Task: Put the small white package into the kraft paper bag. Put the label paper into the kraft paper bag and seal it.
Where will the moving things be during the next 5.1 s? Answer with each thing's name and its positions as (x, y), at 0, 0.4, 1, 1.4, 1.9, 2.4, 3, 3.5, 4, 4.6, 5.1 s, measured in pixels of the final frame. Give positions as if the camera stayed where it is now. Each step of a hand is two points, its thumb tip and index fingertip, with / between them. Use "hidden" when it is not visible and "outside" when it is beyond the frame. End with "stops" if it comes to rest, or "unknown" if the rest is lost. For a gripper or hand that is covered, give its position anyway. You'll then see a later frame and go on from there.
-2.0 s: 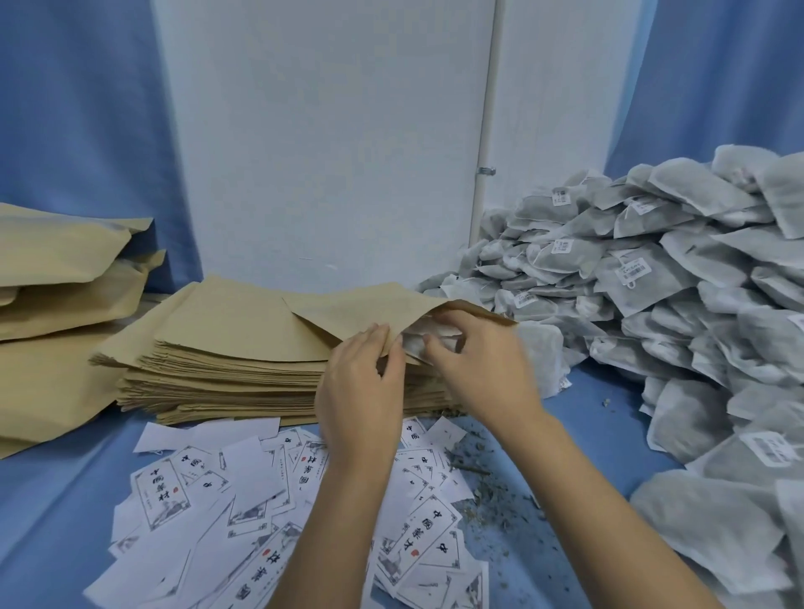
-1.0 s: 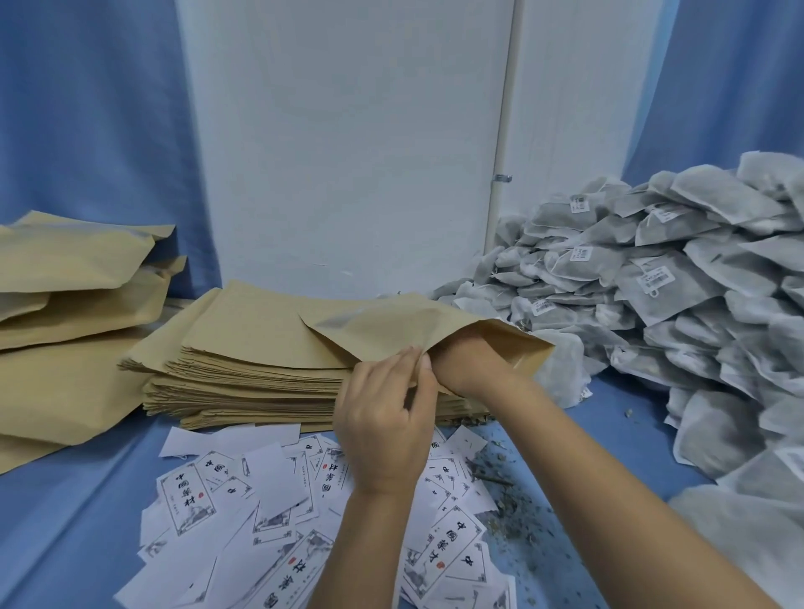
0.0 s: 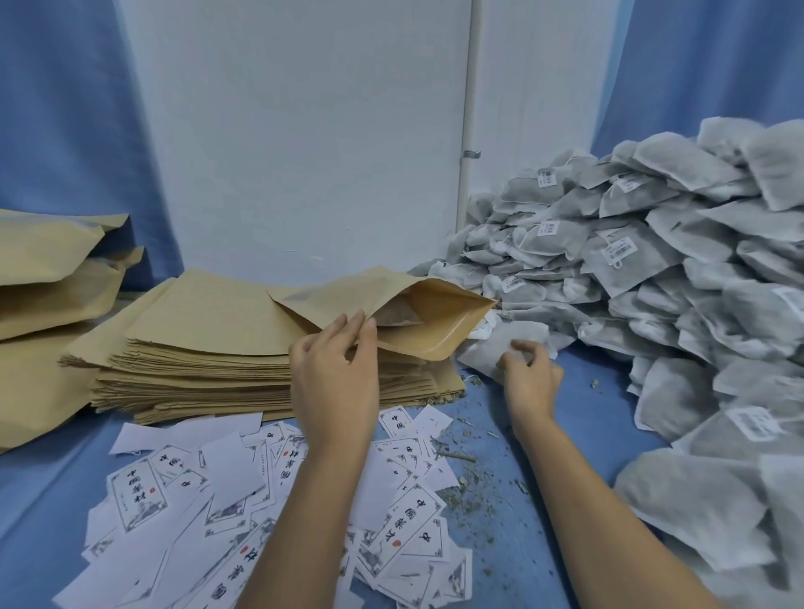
kraft paper bag: (382, 308) (378, 308) (372, 300) (362, 297) (365, 307) (365, 304) (373, 307) (377, 303) (370, 311) (362, 317) (356, 320)
white label paper: (431, 422) (431, 422) (431, 422) (431, 422) (426, 426) (398, 392) (384, 337) (372, 333) hidden hidden hidden
left hand: (367, 319)/(359, 303) (362, 320)/(357, 305) (377, 319)/(375, 311) (359, 319)/(354, 309) (328, 319)/(330, 312) (328, 323)/(333, 317) (338, 330)/(344, 335) (334, 320)/(341, 324) (339, 356)/(330, 365) (314, 353)/(301, 367) (319, 354)/(307, 366)
right hand: (505, 360)/(510, 341) (520, 345)/(502, 350) (406, 299)/(399, 296) (397, 295)/(389, 307) (424, 410)/(438, 407) (408, 358)/(394, 362) (403, 334)/(387, 331) (378, 319)/(398, 337) (345, 338)/(345, 371) (344, 348)/(356, 362) (354, 345)/(364, 364)

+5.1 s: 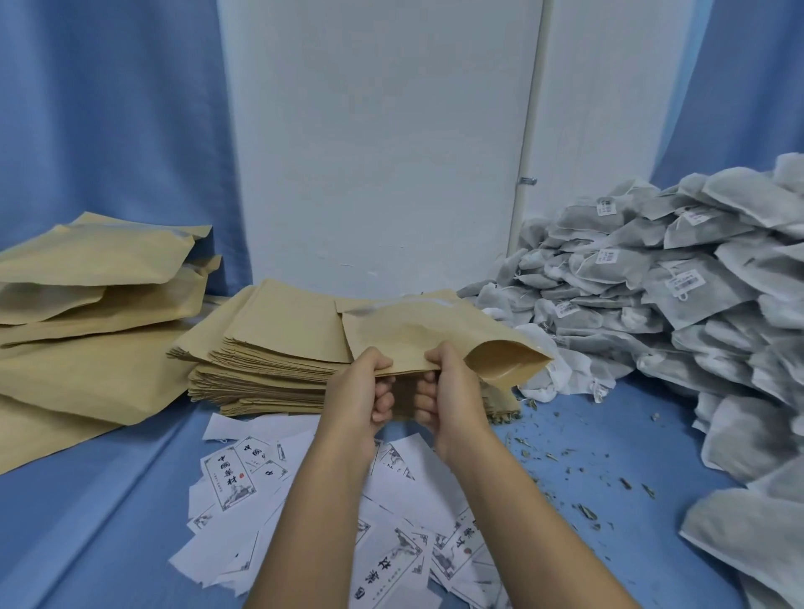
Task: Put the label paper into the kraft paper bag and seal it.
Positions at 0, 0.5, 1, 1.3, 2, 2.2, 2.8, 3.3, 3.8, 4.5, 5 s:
kraft paper bag: (430, 335) (419, 334) (393, 336) (373, 336) (343, 336) (328, 334) (325, 332) (358, 338) (400, 339) (412, 338) (369, 341)
left hand: (393, 364)/(385, 374) (372, 363)/(362, 372) (380, 361)/(384, 374) (388, 360)/(385, 377) (392, 366)/(385, 378) (400, 371)/(393, 387) (397, 378)/(397, 394) (376, 365)/(382, 386) (380, 369)/(379, 383) (327, 362)/(333, 379) (356, 377)/(352, 364)
right hand: (424, 358)/(436, 377) (433, 362)/(446, 375) (418, 365)/(431, 379) (415, 367)/(428, 382) (416, 376)/(432, 387) (406, 378)/(414, 390) (403, 378)/(407, 395) (430, 371)/(434, 393) (432, 371)/(436, 382) (442, 372)/(448, 386) (434, 372)/(423, 381)

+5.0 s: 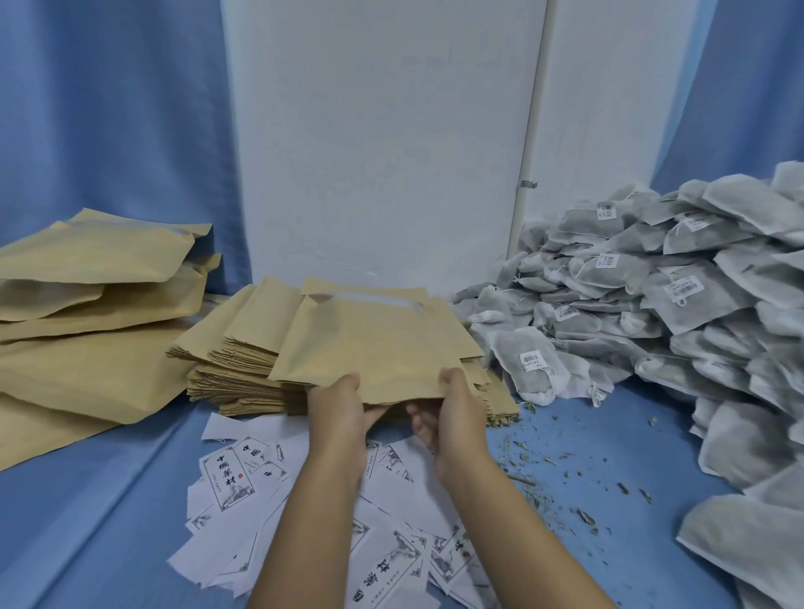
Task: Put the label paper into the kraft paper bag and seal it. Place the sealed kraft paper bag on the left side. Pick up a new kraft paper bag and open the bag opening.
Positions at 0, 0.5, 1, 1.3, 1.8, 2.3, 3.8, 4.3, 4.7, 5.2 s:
kraft paper bag: (369, 343) (262, 286) (123, 249) (115, 228) stops
kraft paper bag: (266, 314) (266, 314) (266, 314) (266, 314) (266, 314) (310, 297) (358, 331) (363, 333) (370, 333) (380, 326)
left hand: (356, 379)/(352, 366) (232, 312)/(224, 302) (93, 274)/(101, 274) (105, 265)/(102, 254) (245, 306)/(253, 288) (313, 367)/(335, 363) (381, 367)/(395, 362) (380, 374)/(391, 373) (385, 374)/(399, 369) (388, 356)/(398, 351)
right hand: (434, 375)/(423, 384) (306, 317)/(322, 303) (166, 279)/(163, 277) (161, 260)/(167, 250) (291, 337)/(303, 324) (369, 355)/(355, 344) (399, 381)/(402, 378) (389, 382)/(399, 374) (391, 375)/(409, 375) (404, 384)/(422, 387)

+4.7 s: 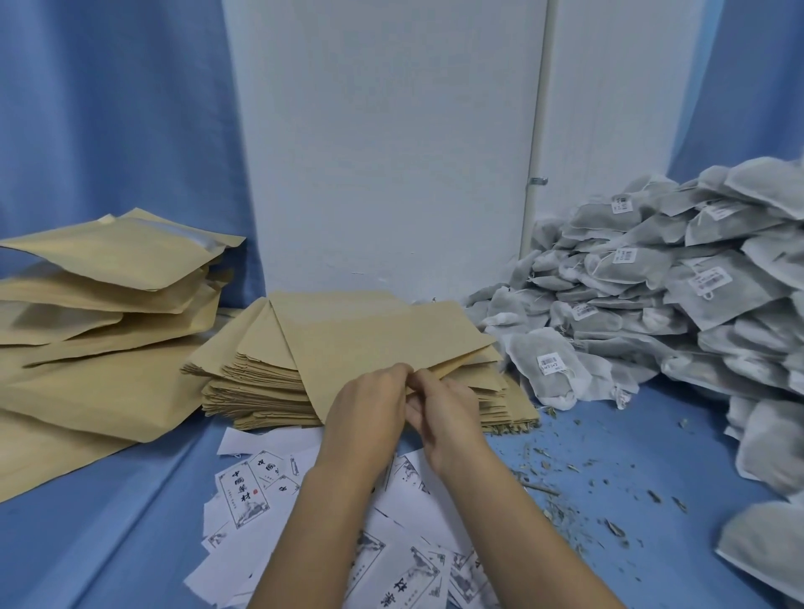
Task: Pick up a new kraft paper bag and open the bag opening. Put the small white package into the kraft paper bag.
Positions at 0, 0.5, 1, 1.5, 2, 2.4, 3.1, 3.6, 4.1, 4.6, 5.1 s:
kraft paper bag: (374, 345) (383, 337) (406, 341) (427, 282) (378, 329) (371, 343) (391, 342) (408, 346) (437, 269) (456, 287) (496, 281)
small white package with barcode tag: (548, 367) (548, 367) (548, 367) (548, 367) (548, 367) (548, 367) (548, 367) (548, 367) (548, 367) (599, 393) (606, 465)
left hand: (397, 383)/(411, 377) (399, 365)/(410, 359) (326, 393)/(344, 338) (383, 337)/(404, 351) (352, 400)/(355, 375) (350, 373)/(335, 348) (363, 347)/(348, 322) (352, 340)/(350, 314) (373, 253)/(371, 245) (389, 273)/(392, 265) (418, 265)/(419, 256)
right hand: (404, 384)/(422, 383) (417, 393)/(435, 395) (473, 384)/(467, 376) (394, 365)/(411, 286) (454, 388)/(420, 323) (442, 373)/(444, 327) (457, 355)/(462, 329) (513, 323)/(495, 314) (480, 320)/(486, 310) (498, 349)/(509, 346) (531, 344)/(564, 341)

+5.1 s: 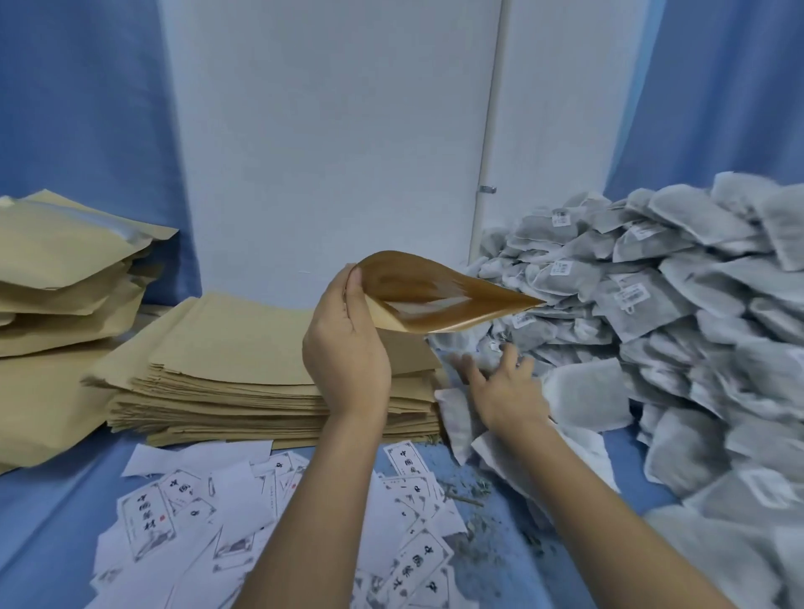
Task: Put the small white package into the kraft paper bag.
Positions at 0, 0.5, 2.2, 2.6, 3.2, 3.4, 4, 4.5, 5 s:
kraft paper bag: (432, 294) (447, 308) (452, 269) (446, 271) (433, 274) (402, 291) (381, 332) (370, 322) (351, 323)
small white package with barcode tag: (534, 471) (523, 488) (523, 488) (523, 488) hidden hidden hidden hidden hidden
bunch of small white packages: hidden hidden (548, 288) (533, 299) (506, 320) (478, 339) (477, 357) (471, 353) (457, 351)
left hand: (348, 276)/(352, 266) (369, 293)/(375, 283) (388, 260)/(395, 261) unknown
right hand: (468, 354)/(501, 351) (510, 368)/(523, 381) (547, 266)/(525, 286) unknown

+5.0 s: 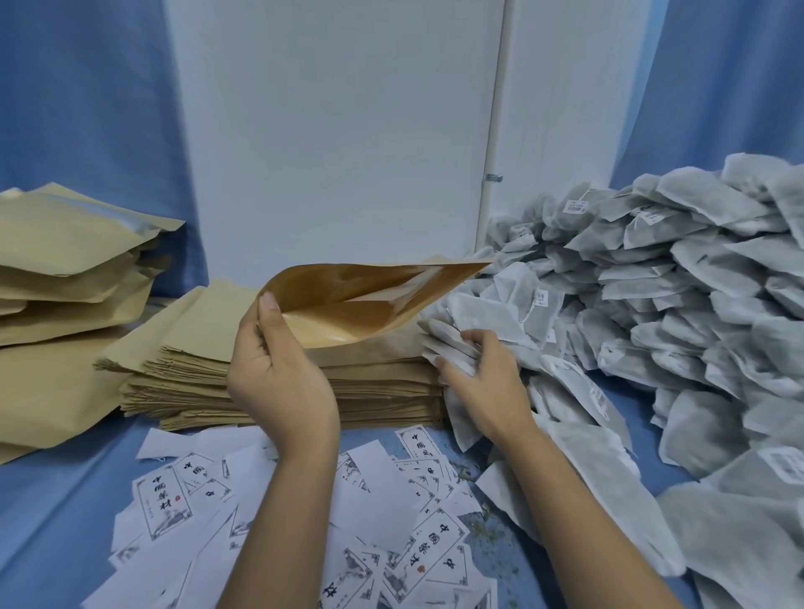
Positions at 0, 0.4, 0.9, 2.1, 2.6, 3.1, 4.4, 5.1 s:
kraft paper bag: (362, 303) (355, 300) (355, 308) (364, 322) (379, 330) (370, 329) (349, 330) (352, 326)
bunch of small white packages: (467, 334) (469, 333) (455, 342) (414, 333) (408, 330) (392, 327) (375, 336) hidden
small white package: hidden hidden hidden (501, 332) (501, 332) (501, 332) (428, 359) (401, 331)
left hand: (254, 303)/(279, 313) (248, 301)/(275, 300) (280, 302)/(273, 283) (381, 315)/(372, 300) (346, 314)/(337, 298) (312, 308)/(308, 294) (326, 319)/(318, 302) (350, 312)/(339, 297)
right hand: (440, 359)/(458, 333) (462, 355)/(458, 334) (473, 310)/(474, 337) (407, 326)/(414, 342) (481, 326)/(470, 348) (444, 377)/(460, 346) (462, 354)/(459, 348) (429, 354)/(423, 317)

